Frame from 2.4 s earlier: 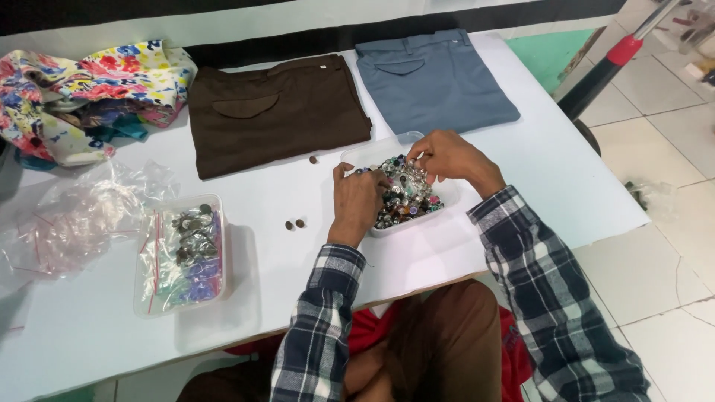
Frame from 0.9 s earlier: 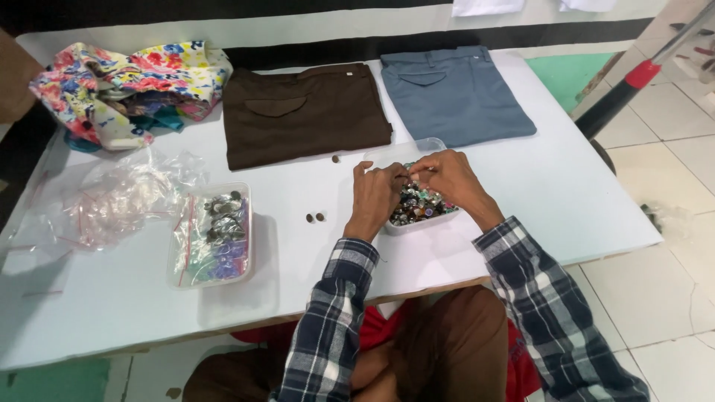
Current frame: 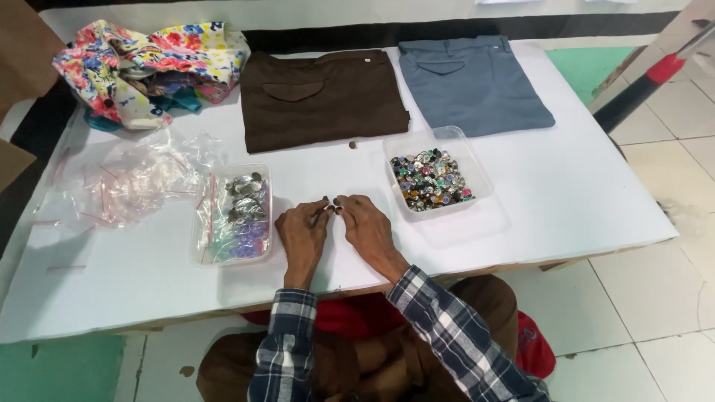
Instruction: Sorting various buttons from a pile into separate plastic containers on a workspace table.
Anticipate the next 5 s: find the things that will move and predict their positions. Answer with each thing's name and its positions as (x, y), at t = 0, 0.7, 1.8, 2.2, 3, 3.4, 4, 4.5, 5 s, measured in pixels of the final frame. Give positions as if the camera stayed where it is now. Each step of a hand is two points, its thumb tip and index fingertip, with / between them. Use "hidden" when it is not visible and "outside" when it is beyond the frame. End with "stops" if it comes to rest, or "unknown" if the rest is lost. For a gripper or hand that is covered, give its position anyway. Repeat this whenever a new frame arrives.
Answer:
round brown button: hidden hidden hidden hidden (432, 161) (349, 203) (327, 213) stops
round brown button: hidden hidden hidden hidden (438, 161) (362, 203) (339, 213) stops
left hand: (331, 210)/(328, 204) (412, 194)/(417, 188) (409, 186)/(418, 183) (410, 188)/(419, 188) (429, 169)/(437, 161) (348, 206)/(347, 198) (326, 218)/(323, 209) (411, 188)/(420, 185) (408, 181)/(412, 187)
right hand: (343, 209)/(338, 199) (449, 185)/(443, 183) (457, 171)/(447, 166) (445, 185)/(444, 187) (441, 170)/(438, 159) (369, 203)/(364, 198) (348, 212)/(347, 199) (438, 189)/(437, 191) (443, 173)/(438, 162)

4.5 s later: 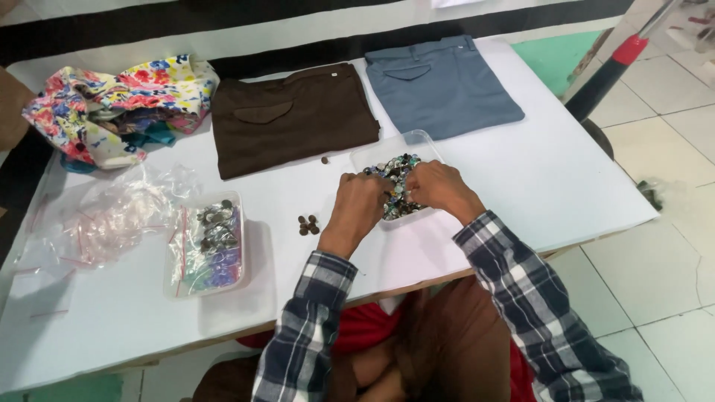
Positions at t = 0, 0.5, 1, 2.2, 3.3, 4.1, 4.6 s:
left hand: (383, 197)/(391, 193) (380, 190)/(386, 195) (390, 196)/(395, 196) (395, 186)/(404, 179) (387, 182)/(393, 176) stops
right hand: (411, 195)/(410, 196) (414, 179)/(408, 168) (411, 194)/(407, 198) (393, 180)/(392, 192) (410, 187)/(407, 184) (413, 187)/(406, 188) (410, 191)/(402, 192)

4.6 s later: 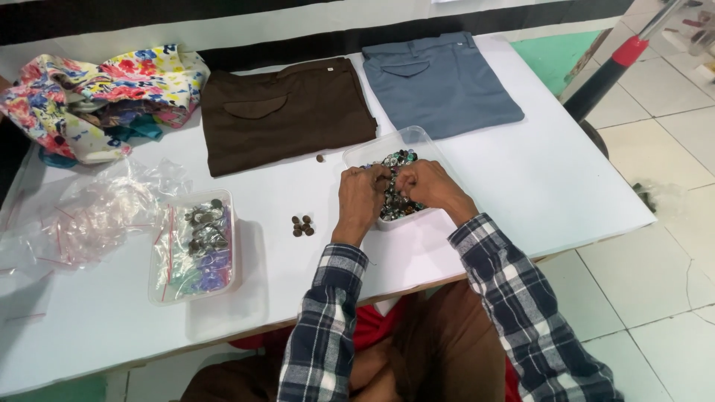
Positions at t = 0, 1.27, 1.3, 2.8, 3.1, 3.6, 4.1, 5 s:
round brown button: hidden hidden hidden (390, 167) (389, 167) (390, 163) (358, 190) (299, 239)
left hand: (386, 181)/(390, 175) (385, 179)/(388, 172) (385, 178)/(388, 172) (389, 171)/(389, 163) (391, 170)/(391, 163) (388, 167)/(390, 159) (389, 174)/(393, 170) (302, 246)/(298, 233)
right hand: (407, 191)/(398, 191) (400, 180)/(392, 172) (399, 180)/(393, 171) (400, 172)/(395, 165) (397, 171)/(393, 162) (404, 168)/(400, 152) (398, 170)/(392, 161) (308, 238)/(303, 234)

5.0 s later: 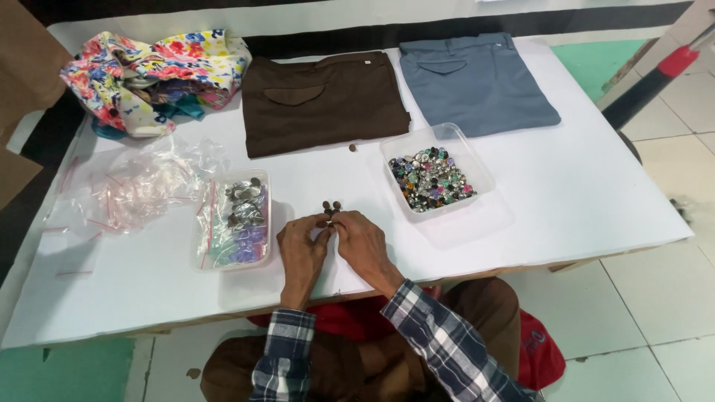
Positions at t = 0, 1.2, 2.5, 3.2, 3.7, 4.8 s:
left hand: (333, 230)/(330, 218) (405, 191)/(420, 182) (404, 174)/(421, 155) (409, 177)/(420, 156) (405, 182)/(422, 162) (403, 191)/(415, 174)
right hand: (338, 223)/(334, 220) (445, 196)/(439, 189) (436, 182)/(433, 184) (419, 197)/(417, 194) (435, 208)/(429, 200) (438, 184)/(440, 187)

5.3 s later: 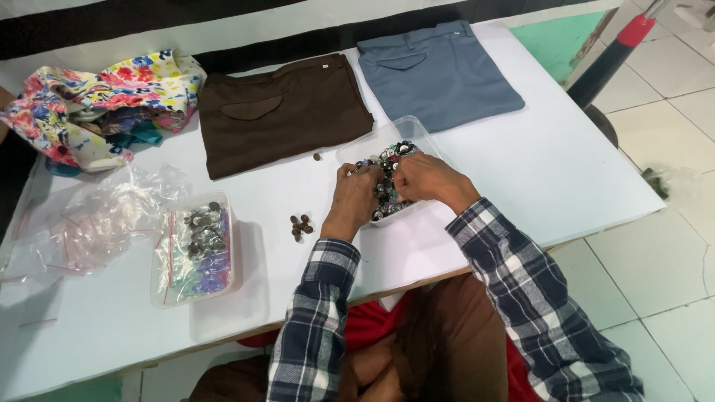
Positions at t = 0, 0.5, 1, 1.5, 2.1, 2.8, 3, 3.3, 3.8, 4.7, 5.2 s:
brown metal-backed button: hidden hidden hidden hidden hidden (381, 162) (381, 162) (378, 157) (381, 160) (382, 165) (307, 240)
brown metal-backed button: hidden hidden hidden hidden hidden hidden hidden hidden (393, 168) (391, 164) (317, 235)
left hand: (370, 196)/(381, 182) (371, 190)/(385, 161) (372, 186)/(384, 160) (369, 187)/(374, 188) (375, 176)/(384, 169) (379, 166)/(386, 161) (380, 165)/(387, 160) (377, 158)/(381, 151) (380, 162)/(382, 155) (385, 168)/(389, 159) (302, 247)/(304, 241)
right hand: (403, 193)/(403, 197) (399, 203)/(399, 211) (385, 199)/(383, 196) (407, 166)/(400, 156) (398, 210)/(392, 205) (403, 169)/(397, 161) (409, 169)/(402, 161) (392, 211)/(385, 212) (399, 178)/(392, 166) (390, 166)/(384, 155) (322, 235)/(313, 231)

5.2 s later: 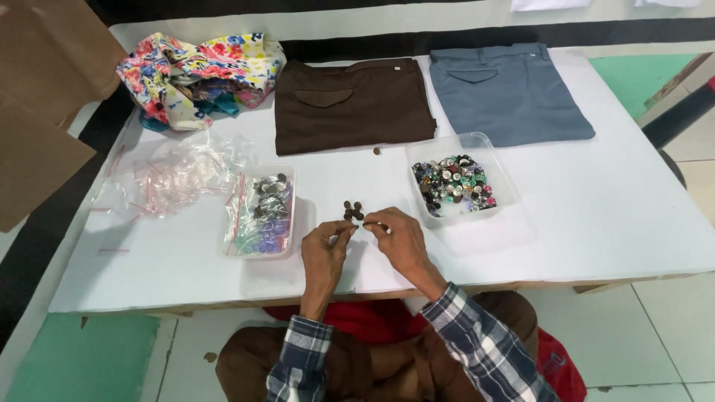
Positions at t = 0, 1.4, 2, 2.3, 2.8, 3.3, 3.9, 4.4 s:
round brown button: hidden hidden hidden hidden hidden (459, 174) (354, 231) (348, 233)
round brown button: hidden hidden hidden hidden hidden (469, 175) (370, 230) (362, 229)
left hand: (354, 230)/(356, 226) (437, 196)/(438, 200) (455, 208)/(451, 208) (444, 204)/(439, 202) (445, 205)/(445, 204) (459, 177)/(462, 172) (352, 235)/(353, 231) (347, 237)/(347, 228)
right hand: (371, 225)/(364, 219) (455, 208)/(451, 206) (471, 189)/(457, 191) (457, 212)/(457, 207) (460, 205)/(459, 207) (471, 178)/(469, 170) (380, 229)/(371, 224) (368, 231)/(363, 221)

